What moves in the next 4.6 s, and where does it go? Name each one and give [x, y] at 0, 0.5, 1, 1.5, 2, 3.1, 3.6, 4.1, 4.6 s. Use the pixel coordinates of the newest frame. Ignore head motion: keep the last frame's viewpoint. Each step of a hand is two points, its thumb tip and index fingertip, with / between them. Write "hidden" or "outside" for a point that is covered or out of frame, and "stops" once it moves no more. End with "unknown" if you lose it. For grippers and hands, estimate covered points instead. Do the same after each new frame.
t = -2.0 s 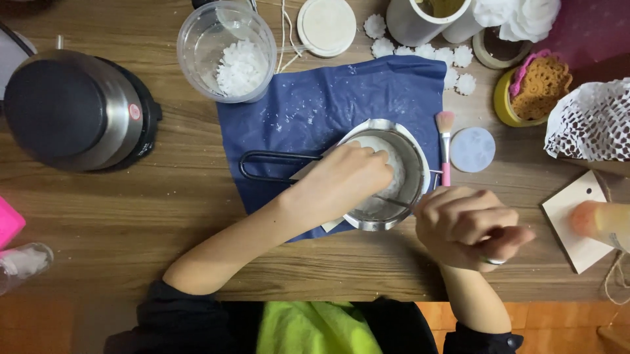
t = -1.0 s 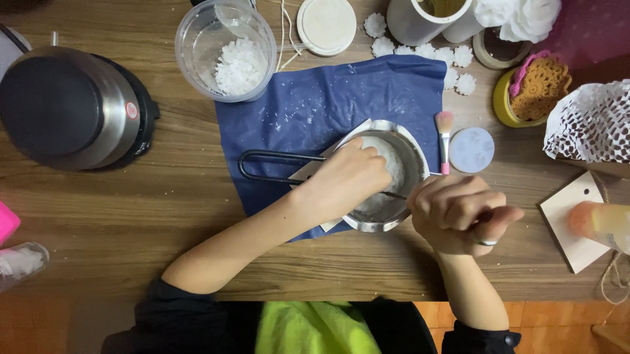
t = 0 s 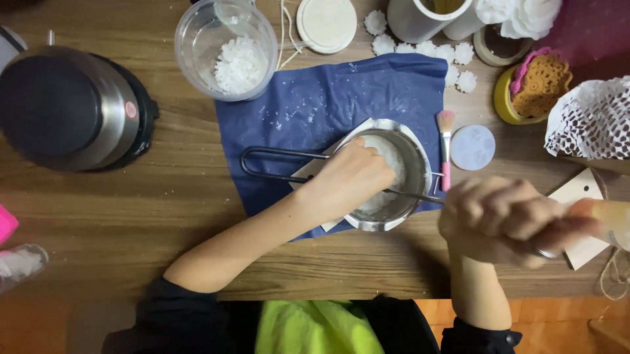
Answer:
thin metal stirring spatula: [435, 200] [408, 198] [403, 195] [396, 195] [396, 194] [412, 188] [426, 197] [446, 202] [454, 191]
left hand: [367, 173]/[369, 190] [371, 173]/[370, 190] [370, 181]/[369, 192] [361, 187]/[370, 189] [366, 181]/[370, 191] [361, 184]/[369, 188] [354, 174]/[358, 187] [353, 170]/[362, 182] [362, 177]/[377, 170]
right hand: [546, 248]/[607, 224] [536, 210]/[473, 227] [520, 200]/[461, 223] [505, 210]/[451, 233] [499, 205]/[447, 226] [528, 184]/[469, 202] [528, 213]/[486, 230] [559, 225]/[512, 237] outside/[556, 227]

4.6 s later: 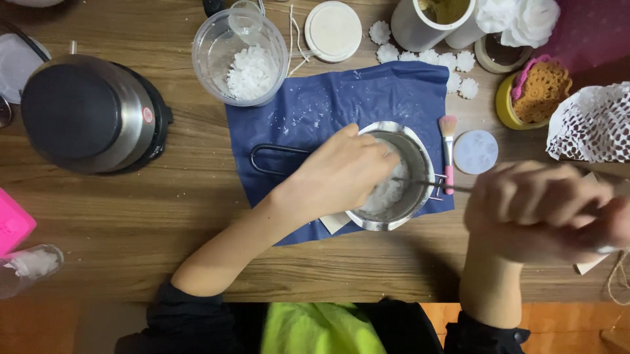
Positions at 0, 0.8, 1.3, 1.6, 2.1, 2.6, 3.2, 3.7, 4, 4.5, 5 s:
thin metal stirring spatula: [458, 189] [424, 183] hidden hidden hidden hidden hidden [427, 180] [422, 177] [414, 174] [416, 174]
left hand: [368, 178]/[382, 171] [392, 182]/[370, 170] [392, 183]/[377, 183] [396, 182]/[377, 189] [397, 177]/[382, 185] [394, 174]/[380, 187] [391, 177]/[379, 189] [398, 184]/[382, 191] [395, 180]/[380, 187] [390, 176]/[383, 182] [391, 180]/[389, 183]
right hand: outside/[558, 222] [499, 169]/[485, 203] [455, 171]/[437, 223] [444, 193]/[433, 237] [445, 204]/[440, 233] [436, 201]/[436, 228] [453, 201]/[439, 229] [517, 184]/[472, 212] [488, 164]/[452, 199] [491, 155]/[447, 187] [484, 158]/[441, 182]

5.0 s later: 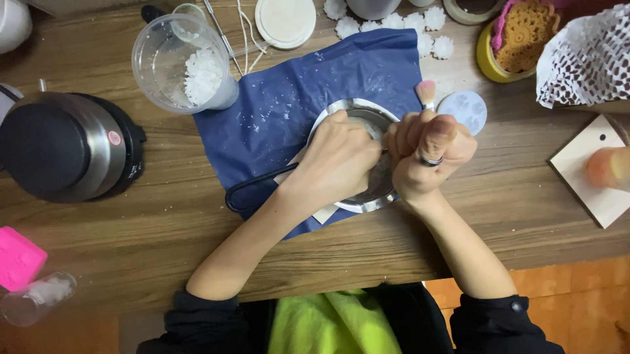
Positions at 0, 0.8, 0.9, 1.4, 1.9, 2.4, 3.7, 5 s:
thin metal stirring spatula: [384, 150] [417, 166] [408, 173] [395, 158] [408, 145] [387, 156] [398, 177] [382, 175]
left hand: [367, 160]/[366, 163] [369, 162]/[361, 166] [366, 165]/[359, 167] [329, 218]/[315, 114] [329, 210]/[314, 115] [331, 212]/[316, 116] [337, 215]/[310, 120] [334, 212]/[308, 120]
right hand: [449, 121]/[413, 154] [421, 141]/[409, 179] [399, 160]/[406, 174] [394, 162]/[397, 157] [418, 156]/[418, 153] [400, 165]/[407, 162] [408, 184]/[405, 184] [380, 170]/[379, 195]

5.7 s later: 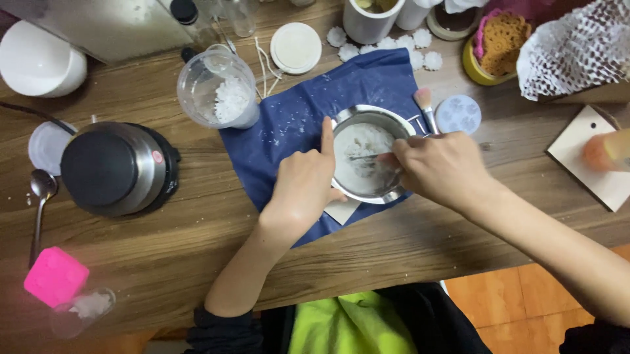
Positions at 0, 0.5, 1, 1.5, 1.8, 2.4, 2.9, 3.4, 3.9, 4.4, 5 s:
thin metal stirring spatula: [402, 153] [400, 170] [390, 145] [398, 149] [400, 142] [414, 129] [422, 133] [392, 137] [421, 134] [412, 134] hidden
left hand: [342, 202]/[324, 123] [349, 204]/[321, 126] [348, 205]/[323, 129] [337, 203]/[326, 120] [329, 175]/[328, 109] [361, 164]/[344, 155] [346, 150]/[338, 169] [351, 144]/[362, 148] [352, 125]/[347, 129] [362, 147]/[376, 147] [353, 147]/[362, 152]
right hand: [404, 171]/[411, 162] [399, 156]/[394, 191] [411, 138]/[410, 136] [416, 160]/[417, 153] [395, 139]/[435, 147] [407, 130]/[449, 136] [424, 134]/[463, 138] [426, 123]/[420, 129] [475, 159]/[455, 126] [398, 131]/[401, 124] [417, 134]/[383, 132]

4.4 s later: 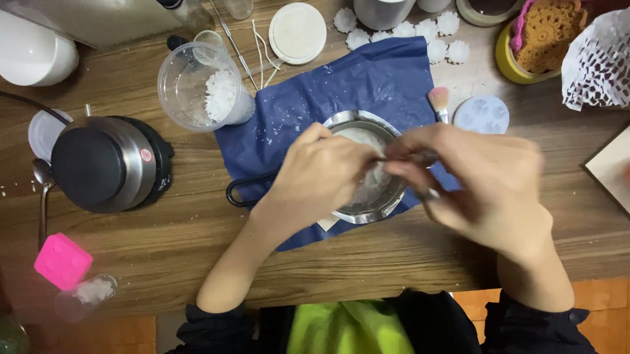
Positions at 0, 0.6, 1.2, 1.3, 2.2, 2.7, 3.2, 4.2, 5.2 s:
thin metal stirring spatula: [411, 158] hidden hidden hidden hidden hidden hidden [376, 138] [369, 139]
left hand: [358, 162]/[374, 161] [348, 159]/[357, 167] [354, 157]/[357, 162] [350, 158]/[360, 162] [351, 158]/[358, 165] [342, 172]/[350, 182] [349, 161]/[366, 160] [356, 149]/[349, 164] [362, 160]/[355, 150]
right hand: [389, 164]/[394, 154] [416, 160]/[376, 157] [418, 158]/[374, 160] [420, 155]/[378, 166] [403, 151]/[375, 169] [412, 157]/[370, 160] [422, 155]/[378, 164] [401, 154]/[394, 142] [365, 112]/[362, 97]

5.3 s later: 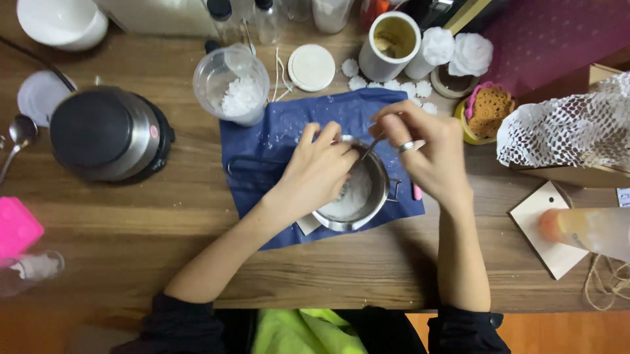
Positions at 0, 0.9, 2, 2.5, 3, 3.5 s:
thin metal stirring spatula: [372, 147] [385, 139] [481, 139] [493, 158] [500, 164] [500, 169]
left hand: [349, 177]/[350, 163] [343, 175]/[351, 165] [375, 181]/[363, 162] [378, 174]/[370, 172] [374, 185]/[376, 199] [372, 185]/[377, 209]
right hand: [382, 113]/[374, 117] [415, 86]/[392, 121] [599, 98]/[520, 129] [579, 131]/[522, 146] [559, 143]/[502, 156] [562, 151]/[507, 162]

